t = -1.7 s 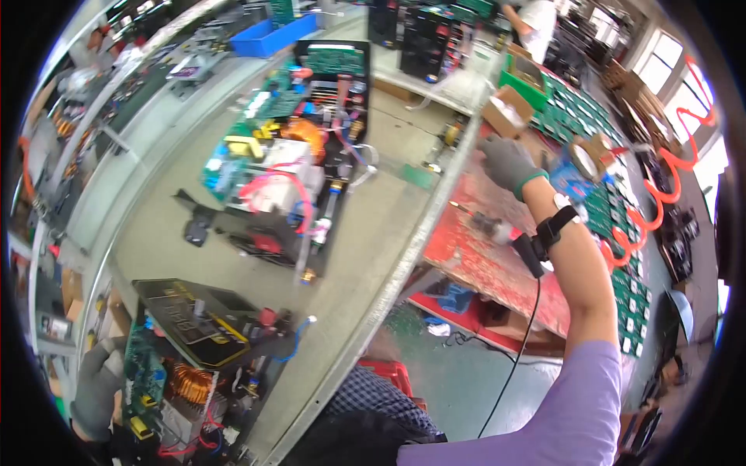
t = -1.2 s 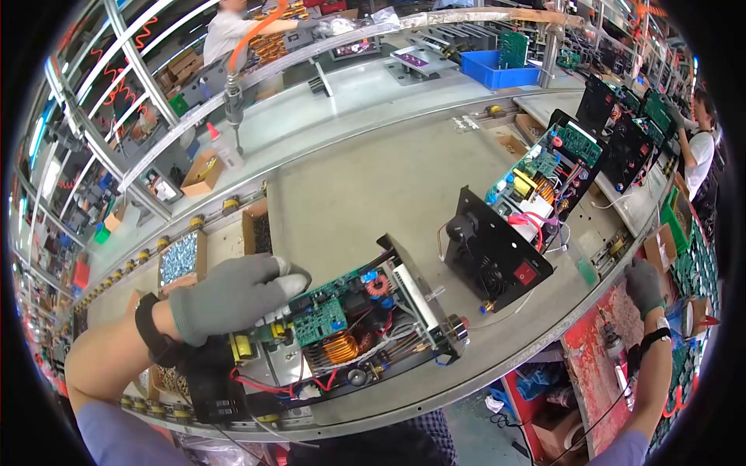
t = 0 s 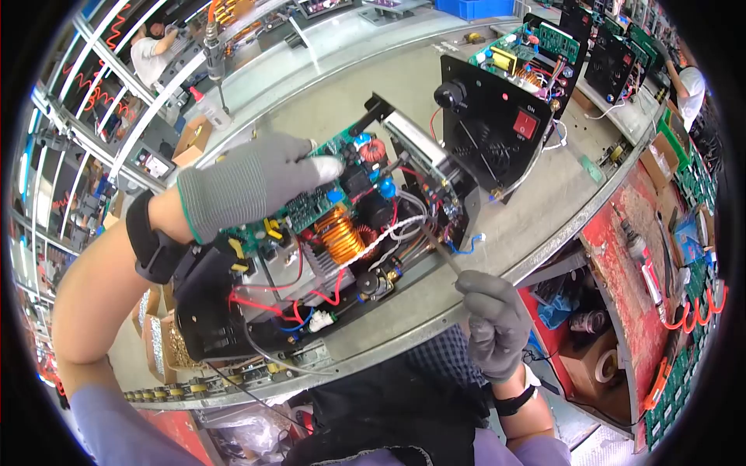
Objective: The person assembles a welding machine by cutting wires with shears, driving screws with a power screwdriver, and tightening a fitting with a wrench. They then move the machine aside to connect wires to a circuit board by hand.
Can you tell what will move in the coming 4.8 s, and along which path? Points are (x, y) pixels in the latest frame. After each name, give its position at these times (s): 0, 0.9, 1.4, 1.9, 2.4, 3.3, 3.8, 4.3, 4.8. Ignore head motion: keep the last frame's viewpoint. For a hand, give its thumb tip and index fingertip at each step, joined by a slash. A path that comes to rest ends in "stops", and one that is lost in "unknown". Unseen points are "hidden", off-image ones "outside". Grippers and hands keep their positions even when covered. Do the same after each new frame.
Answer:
open welding machine with long white twisted wire: (326, 239) (330, 237) (332, 235) (333, 234) (333, 230) (343, 226) (348, 224) (334, 234) (331, 236)
steel combination wrench: (457, 268) (454, 296) (442, 263) (413, 261) (428, 254) (407, 257) (431, 254) (424, 262) (420, 260)
left hand: (335, 171)/(297, 182) (332, 179)/(310, 188) (341, 176)/(307, 187) (330, 168)/(303, 180) (329, 170)/(313, 178) (334, 167)/(327, 176) (338, 161)/(331, 175) (326, 169)/(319, 186) (324, 172)/(315, 183)
right hand: (472, 316)/(468, 298) (447, 325)/(428, 290) (454, 272)/(425, 281) (408, 269)/(393, 272) (438, 256)/(429, 274) (411, 258)/(385, 265) (432, 248)/(406, 258) (422, 255)/(400, 268) (417, 266)/(404, 271)

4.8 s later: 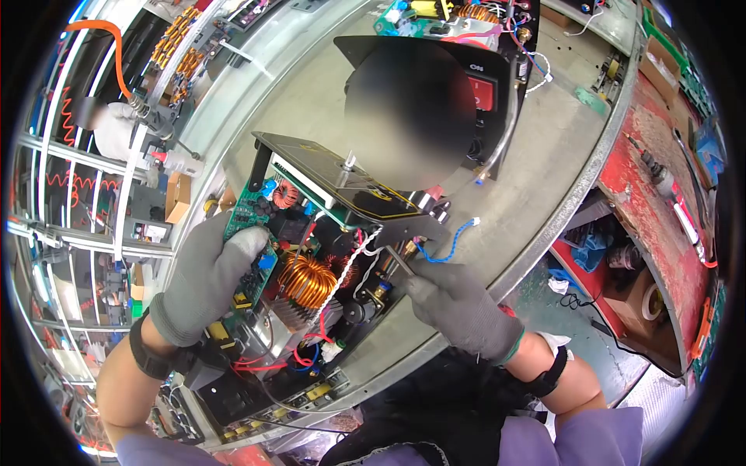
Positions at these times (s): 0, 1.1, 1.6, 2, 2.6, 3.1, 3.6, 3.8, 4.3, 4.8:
red and silver pneumatic screwdriver: (671, 193) (650, 220) (459, 291) (448, 288) (445, 280) (441, 280) (444, 280) (446, 280) hidden hidden
left hand: (259, 233)/(264, 238) (252, 235)/(249, 241) (261, 236)/(251, 236) (261, 236)/(255, 241) (258, 233)/(258, 232) (257, 231)/(268, 234) (229, 216)/(250, 224) (288, 207)/(305, 192) (325, 250)/(354, 241) (329, 254)/(358, 246)
right hand: (406, 284)/(397, 288) (645, 248)/(652, 217) (448, 323)/(481, 305) (430, 315)/(476, 299) (431, 305)/(470, 282) (434, 306)/(469, 285) (435, 308)/(469, 280) (436, 309)/(469, 281) (431, 319)/(465, 271) (431, 315)/(459, 257)

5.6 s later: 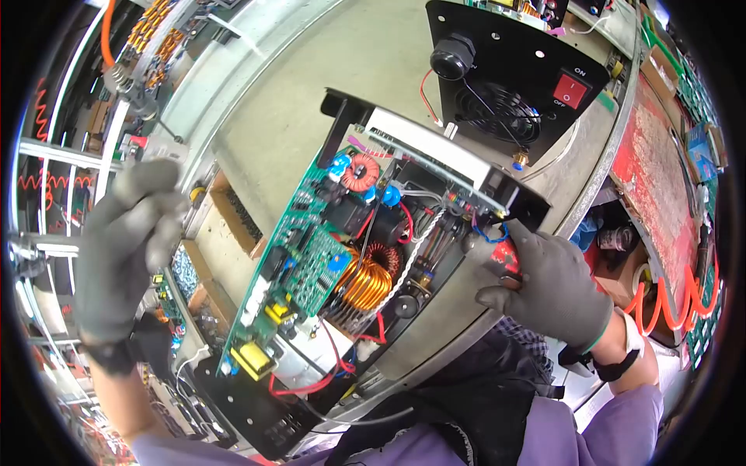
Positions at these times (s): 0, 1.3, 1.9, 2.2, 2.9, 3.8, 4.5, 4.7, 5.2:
open welding machine with long white twisted wire: (347, 280) (304, 307) (206, 386) stops
open welding machine with coiled red wire: (513, 70) (482, 106) (430, 174) (430, 174) (347, 178) (347, 184) (348, 180) stops
red and silver pneumatic screwdriver: (499, 256) (532, 342) (574, 332) (575, 316) (500, 150) (489, 131) (489, 127) stops
large gray-green conveyor pallet: (390, 157) (368, 207) (335, 250) stops
left hand: (142, 200)/(171, 175) (427, 362)/(434, 349) (514, 273)/(519, 278) (504, 279)/(519, 281) outside outside/(353, 17) outside/(351, 16) stops
right hand: (487, 300)/(512, 227) (524, 387)/(528, 323) (563, 374)/(572, 307) (572, 367)/(566, 293) (495, 187)/(495, 142) (485, 181)/(498, 117) (488, 183)/(499, 107) stops

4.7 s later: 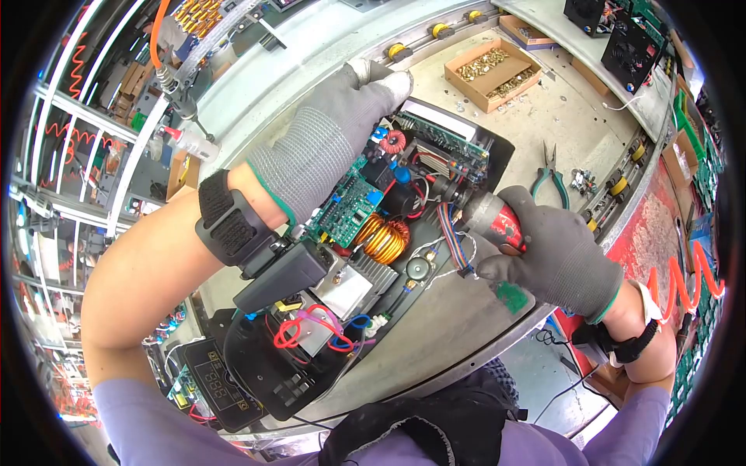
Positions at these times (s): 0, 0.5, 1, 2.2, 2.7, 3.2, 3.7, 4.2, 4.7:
open welding machine with coiled red wire: (367, 247) (367, 246) (367, 247) (399, 285) (353, 253) stops
red and silver pneumatic screwdriver: (495, 223) (496, 221) (496, 219) (568, 300) (512, 254) (494, 240) stops
left hand: (402, 86)/(399, 96) (399, 84)/(397, 96) (383, 92)/(390, 89) (387, 54)/(391, 109) (343, 169)/(362, 157) (374, 162)/(389, 169) (390, 174)/(402, 173) (400, 171)/(412, 167) (360, 197)/(374, 187)
right hand: (481, 273)/(511, 201) (482, 272)/(511, 202) (485, 269)/(510, 192) (543, 364)/(560, 265) (506, 294)/(516, 241) (484, 278)/(499, 231) (484, 277)/(497, 225) (483, 272)/(493, 220) (474, 278)/(491, 226)

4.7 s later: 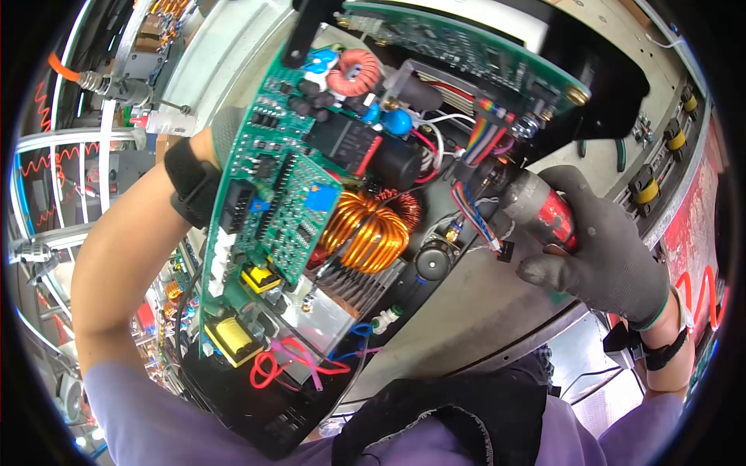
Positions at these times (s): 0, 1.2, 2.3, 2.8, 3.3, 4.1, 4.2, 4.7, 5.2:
open welding machine with coiled red wire: (356, 227) (335, 238) (340, 237) (338, 239) (344, 234) (358, 224) (359, 225) (363, 224) (353, 232)
red and silver pneumatic screwdriver: (541, 210) (565, 222) (561, 208) (549, 206) (544, 208) (538, 205) (535, 204) (532, 204) (539, 206)
left hand: (339, 160)/(364, 137) (368, 175)/(387, 162) (360, 158)/(380, 147) (347, 175)/(372, 160) (346, 170)/(369, 155) (355, 165)/(378, 148) (352, 168)/(374, 150) (356, 169)/(379, 149) (90, 141)/(126, 80)
right hand: (518, 276)/(541, 188) (545, 292)/(558, 203) (542, 279)/(553, 195) (535, 274)/(545, 194) (540, 274)/(547, 202) (525, 274)/(544, 173) (521, 271)/(544, 177) (524, 259)/(547, 176) (520, 261)/(550, 179)

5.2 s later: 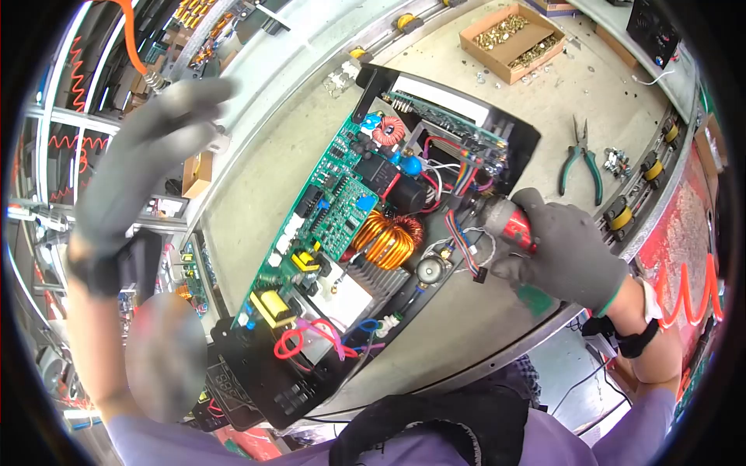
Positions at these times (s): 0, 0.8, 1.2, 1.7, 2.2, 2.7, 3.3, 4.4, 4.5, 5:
open welding machine with long white twisted wire: (221, 390) (221, 390) (221, 390) (221, 390) (221, 390) (221, 390) (221, 390) (273, 355) (280, 349) (295, 358)
open welding machine with coiled red wire: (371, 242) (368, 236) (371, 234) (369, 259) (351, 274) (344, 282) (261, 391) stops
steel combination wrench: hidden hidden hidden hidden (557, 257) (544, 235) (597, 393) (330, 428) (331, 430) (397, 413)
red and silver pneumatic screwdriver: (509, 224) (598, 255) (685, 251) stops
left hand: (203, 128)/(224, 94) (322, 421)/(223, 408) (325, 380)/(282, 381) (315, 392)/(261, 441) (316, 373)/(227, 387) (315, 370)/(257, 379) outside (257, 405)/(241, 396) (263, 402)/(238, 392) (258, 404)/(209, 403)
right hand: (499, 271)/(522, 207) (581, 287)/(610, 232) (714, 233)/(715, 230) unknown

